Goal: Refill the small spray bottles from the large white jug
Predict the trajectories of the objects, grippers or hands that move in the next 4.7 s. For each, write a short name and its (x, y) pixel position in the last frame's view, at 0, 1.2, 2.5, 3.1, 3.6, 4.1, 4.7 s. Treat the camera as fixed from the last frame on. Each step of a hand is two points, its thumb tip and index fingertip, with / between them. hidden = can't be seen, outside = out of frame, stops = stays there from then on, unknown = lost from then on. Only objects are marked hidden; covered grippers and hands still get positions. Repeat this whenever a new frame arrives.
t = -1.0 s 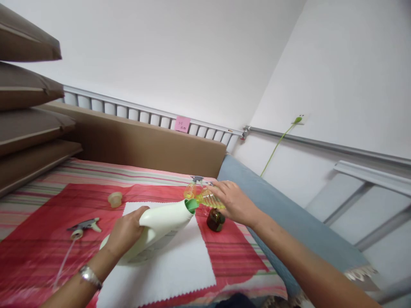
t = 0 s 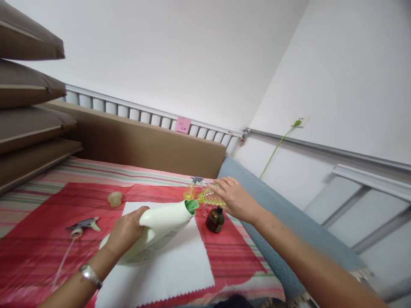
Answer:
large white jug: (157, 229) (156, 229) (152, 207) (156, 211) stops
ribbed yellow spray bottle: (211, 197) (207, 194) (199, 263) hidden hidden (154, 298) (135, 294)
grey trigger spray head with tube: (83, 227) (83, 227) (83, 227) (83, 227) (85, 226) (85, 207) (103, 199)
left hand: (142, 219)/(148, 213) (141, 219)/(147, 214) (136, 207)/(134, 204) (145, 220)/(138, 209) (87, 222)/(78, 228) (86, 210)/(85, 220) (104, 206)/(108, 205)
right hand: (222, 202)/(208, 187) (214, 193)/(196, 190) (197, 270)/(203, 242) unknown

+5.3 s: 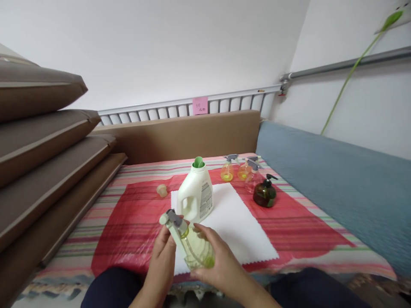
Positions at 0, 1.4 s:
ribbed yellow spray bottle: (198, 249) (192, 273)
grey trigger spray head with tube: (173, 222) (167, 235)
left hand: (177, 230)/(178, 218) (177, 240)/(181, 229)
right hand: (196, 275)/(194, 225) (192, 307)/(186, 239)

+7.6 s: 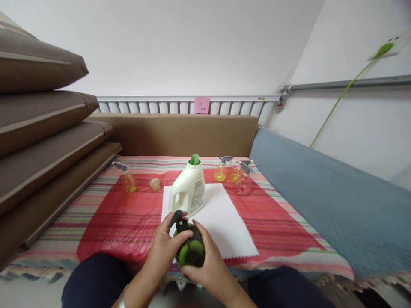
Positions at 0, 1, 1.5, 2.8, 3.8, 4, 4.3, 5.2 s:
large white jug: (189, 189) (189, 189) (189, 189) (189, 189) (191, 207) (193, 205) stops
dark green bottle: (190, 248) (188, 249) (188, 251) (217, 251) (258, 189) (260, 175) (254, 172) (250, 171)
black pump head with tube: (178, 219) (177, 218) (154, 208) (152, 197) stops
left hand: (189, 230)/(185, 213) (184, 232)/(183, 221) (163, 215)/(158, 207) (161, 205)/(158, 200) (179, 205)/(182, 201) (181, 201)/(184, 197) (183, 199)/(188, 194) (183, 197)/(187, 192)
right hand: (188, 268)/(194, 222) (186, 271)/(191, 224) (189, 274)/(193, 227) (215, 262)/(219, 230) (254, 200)/(258, 171) (258, 188)/(257, 159) (258, 181)/(249, 157) (257, 178)/(239, 162)

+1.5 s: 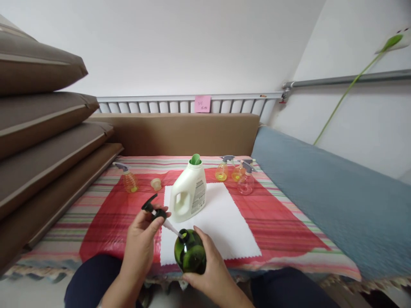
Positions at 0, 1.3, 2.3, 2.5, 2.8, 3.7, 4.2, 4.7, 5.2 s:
large white jug: (189, 192) (189, 192) (192, 207) (195, 205) stops
dark green bottle: (190, 252) (219, 252) (261, 189) (263, 175) (257, 172) (252, 171) (251, 172) (250, 171) (251, 167)
black pump head with tube: (155, 210) (153, 197) stops
left hand: (164, 216)/(159, 208) (162, 205)/(159, 201) (181, 206)/(184, 201) (183, 201)/(185, 198) (185, 199)/(189, 195) stops
right hand: (191, 276)/(195, 228) (218, 264)/(222, 231) (257, 201)/(261, 171) (262, 188)/(260, 158) (261, 181)/(251, 156) (260, 178)/(241, 162) (261, 178)/(240, 163) (258, 176)/(238, 163) (263, 172)/(240, 161)

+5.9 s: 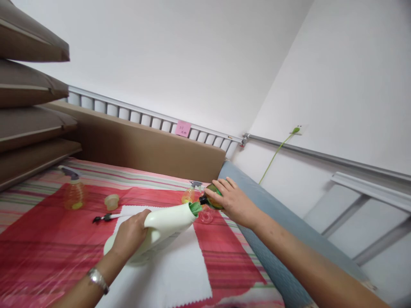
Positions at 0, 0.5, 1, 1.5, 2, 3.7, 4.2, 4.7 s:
large white jug: (158, 231) (156, 231) (154, 230) (148, 232) (136, 237) (139, 226) stops
dark green bottle: (215, 196) (212, 196) (207, 194) (200, 189) (184, 186) hidden hidden (132, 296)
black pump head with tube: (103, 218) (103, 218) (103, 218) (103, 218) (103, 218) hidden (74, 212) (4, 226)
left hand: (144, 222)/(150, 218) (144, 222)/(149, 218) (141, 224)/(147, 218) (135, 229)/(142, 223) (123, 237)/(131, 228) unknown
right hand: (222, 200)/(205, 190) (219, 200)/(201, 191) (211, 199)/(194, 193) (202, 198)/(186, 194) (188, 193)/(171, 190) unknown

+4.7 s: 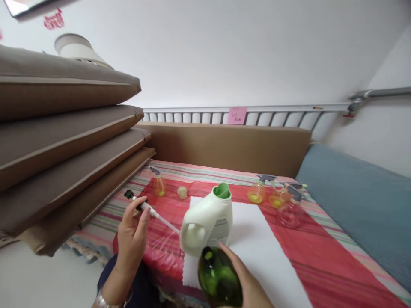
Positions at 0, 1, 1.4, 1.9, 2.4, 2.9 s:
dark green bottle: (220, 277) (213, 279) (220, 267) (218, 273) (216, 271) (215, 272)
black pump head with tube: (137, 203) (190, 228) (202, 222) (199, 227) stops
left hand: (148, 210)/(143, 198) (199, 273)/(203, 243) (197, 271)/(204, 248) (209, 245)/(207, 230) (205, 240)/(202, 223) (199, 240)/(191, 217)
right hand: outside/(215, 245) outside/(216, 242) (215, 302)/(225, 235) outside/(224, 239) outside/(223, 239) outside/(221, 239)

